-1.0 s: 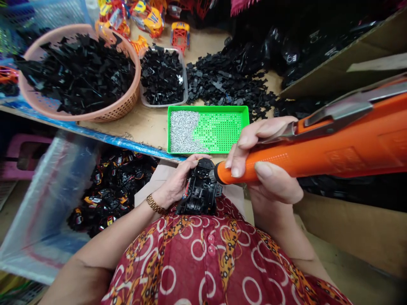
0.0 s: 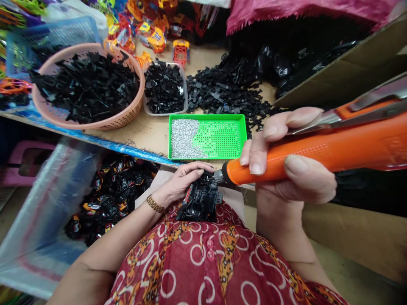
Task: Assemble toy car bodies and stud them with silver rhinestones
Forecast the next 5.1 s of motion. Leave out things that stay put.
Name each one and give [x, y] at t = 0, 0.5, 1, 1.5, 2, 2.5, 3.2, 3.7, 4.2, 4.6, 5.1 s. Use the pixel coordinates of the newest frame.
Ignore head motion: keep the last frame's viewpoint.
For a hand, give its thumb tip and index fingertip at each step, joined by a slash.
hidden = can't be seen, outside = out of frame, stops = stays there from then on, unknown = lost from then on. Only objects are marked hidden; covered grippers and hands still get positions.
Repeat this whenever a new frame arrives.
orange electric screwdriver: [343, 146] [348, 141] [354, 140] [356, 139] [354, 139] [353, 140] [354, 141] [355, 141] [356, 139] [355, 138] [328, 155]
left hand: [207, 172]/[212, 173] [209, 174]/[213, 170] [210, 173]/[209, 175] [210, 174]/[207, 177] [212, 173]/[207, 176] [211, 173]/[211, 175] [211, 174]/[207, 179] [209, 173]/[205, 178] [210, 173]/[207, 178] [210, 168]/[210, 173] [207, 169]/[208, 167]
right hand: [283, 160]/[290, 123] [286, 156]/[271, 119] [283, 161]/[288, 119] [281, 160]/[289, 120] [285, 154]/[281, 121] [282, 158]/[249, 145] [283, 152]/[268, 144] [283, 152]/[295, 120] [276, 152]/[262, 135] [280, 151]/[260, 128] [252, 174]/[257, 147]

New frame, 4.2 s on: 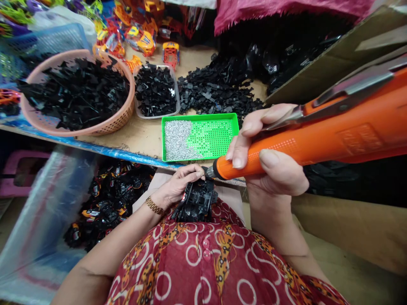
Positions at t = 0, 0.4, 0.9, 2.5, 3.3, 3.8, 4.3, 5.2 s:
orange electric screwdriver: [329, 136] [329, 135] [303, 154] [390, 98] [278, 95] [273, 97] [275, 98] [281, 97]
yellow toy car with black chassis: [196, 200] [197, 197] [196, 195] [195, 196] [197, 184] [196, 185] [195, 186] [193, 189]
left hand: [205, 174]/[202, 179] [204, 169]/[205, 173] [201, 170]/[203, 168] [196, 171]/[206, 170] [200, 159]/[208, 157] [200, 161]/[209, 158] [198, 162]/[208, 159] [195, 162]/[207, 166]
right hand: [257, 152]/[247, 135] [260, 151]/[245, 128] [237, 174]/[243, 147] [299, 123]/[321, 84] [227, 115]/[233, 102] [223, 119]/[232, 101] [223, 116]/[236, 102] [227, 113]/[240, 98]

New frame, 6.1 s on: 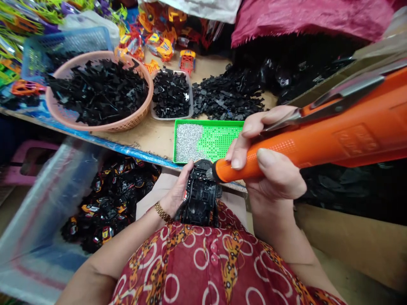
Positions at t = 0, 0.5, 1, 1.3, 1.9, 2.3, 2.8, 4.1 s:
yellow toy car with black chassis: [201, 195] [202, 196] [203, 196] [199, 197] [197, 178] [205, 173] [203, 177] [189, 173]
right hand: [258, 152]/[268, 122] [236, 155]/[249, 133] [239, 164]/[261, 140] [322, 145]/[359, 106] [298, 139]/[333, 111] [196, 181]/[197, 172] [219, 163]/[212, 158] [224, 207]/[218, 203]

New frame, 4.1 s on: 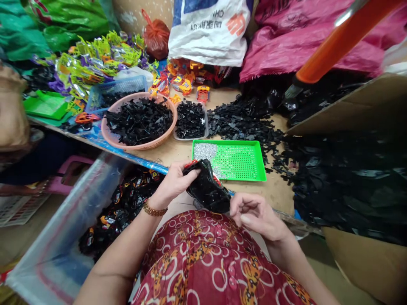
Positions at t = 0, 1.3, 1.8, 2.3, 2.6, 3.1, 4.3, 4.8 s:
yellow toy car with black chassis: [207, 186] [196, 189] [196, 192] [197, 199] [208, 208] [216, 212] [219, 217] [220, 218]
small black plastic part: hidden hidden hidden [214, 168] [224, 181] [228, 187] [226, 193] [227, 194]
left hand: [204, 171]/[204, 175] [191, 160]/[210, 159] [192, 165]/[208, 164] [202, 174]/[212, 176] [222, 182]/[220, 186] [227, 188]/[222, 191] [222, 196]/[225, 189] unknown
right hand: [243, 219]/[236, 216] [227, 157]/[225, 158] [235, 124]/[231, 126] [219, 168]/[215, 170] [231, 186]/[225, 188] [227, 190]/[227, 186] [228, 195]/[224, 191] [228, 196]/[230, 197]

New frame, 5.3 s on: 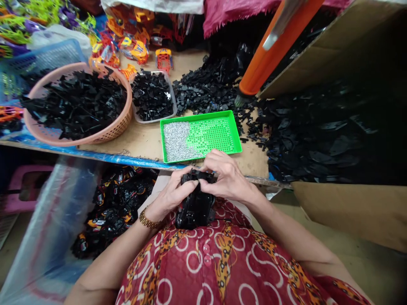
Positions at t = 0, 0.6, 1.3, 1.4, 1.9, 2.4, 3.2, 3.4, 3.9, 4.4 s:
small black plastic part: [201, 176] [200, 176] [199, 178] [199, 179] [200, 180] [198, 172] [204, 172] [204, 172] [209, 164] [200, 176]
left hand: [197, 181]/[204, 176] [198, 177]/[205, 176] [201, 180]/[207, 178] [201, 182]/[207, 179] [196, 178]/[200, 174] [200, 177]/[203, 173] [205, 169]/[195, 178] [203, 169]/[197, 177] [199, 174]/[200, 174] unknown
right hand: [201, 177]/[206, 179] [202, 178]/[197, 176] [207, 177]/[204, 179] [206, 177]/[204, 183] [200, 185]/[199, 180] [204, 173]/[207, 179] [200, 176]/[202, 172] [200, 172]/[201, 172] [208, 168]/[208, 168] [204, 177]/[205, 178]

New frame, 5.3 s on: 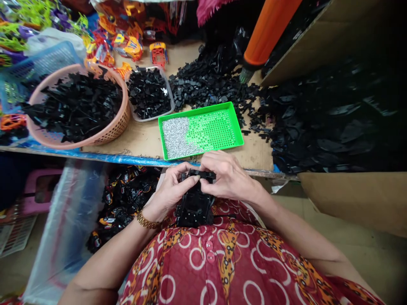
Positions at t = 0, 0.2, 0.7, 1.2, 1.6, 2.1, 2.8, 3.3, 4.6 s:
orange electric screwdriver: [275, 19] [275, 19] [275, 19] [275, 19] [275, 19] [275, 19] hidden [274, 45] [244, 75]
yellow toy car with black chassis: [195, 201] [195, 201] [196, 201] [193, 201] [194, 200] [189, 200] [190, 193] [189, 186] [190, 187]
small black plastic part: [200, 175] [200, 176] [199, 176] [196, 175] [197, 174] [193, 174] [193, 169] [191, 163] [192, 164]
left hand: [202, 176]/[203, 173] [202, 177]/[201, 176] [200, 177]/[200, 177] [198, 178]/[196, 179] [197, 180]/[198, 179] [194, 175]/[194, 175] [193, 171]/[195, 171] [192, 165]/[191, 164] [192, 166]/[193, 167]
right hand: [204, 176]/[204, 177] [204, 178]/[204, 179] [203, 179]/[204, 178] [204, 181]/[202, 177] [201, 181]/[203, 178] [272, 45]/outside [261, 10]/outside [215, 83]/[226, 66] [202, 98]/[210, 86]

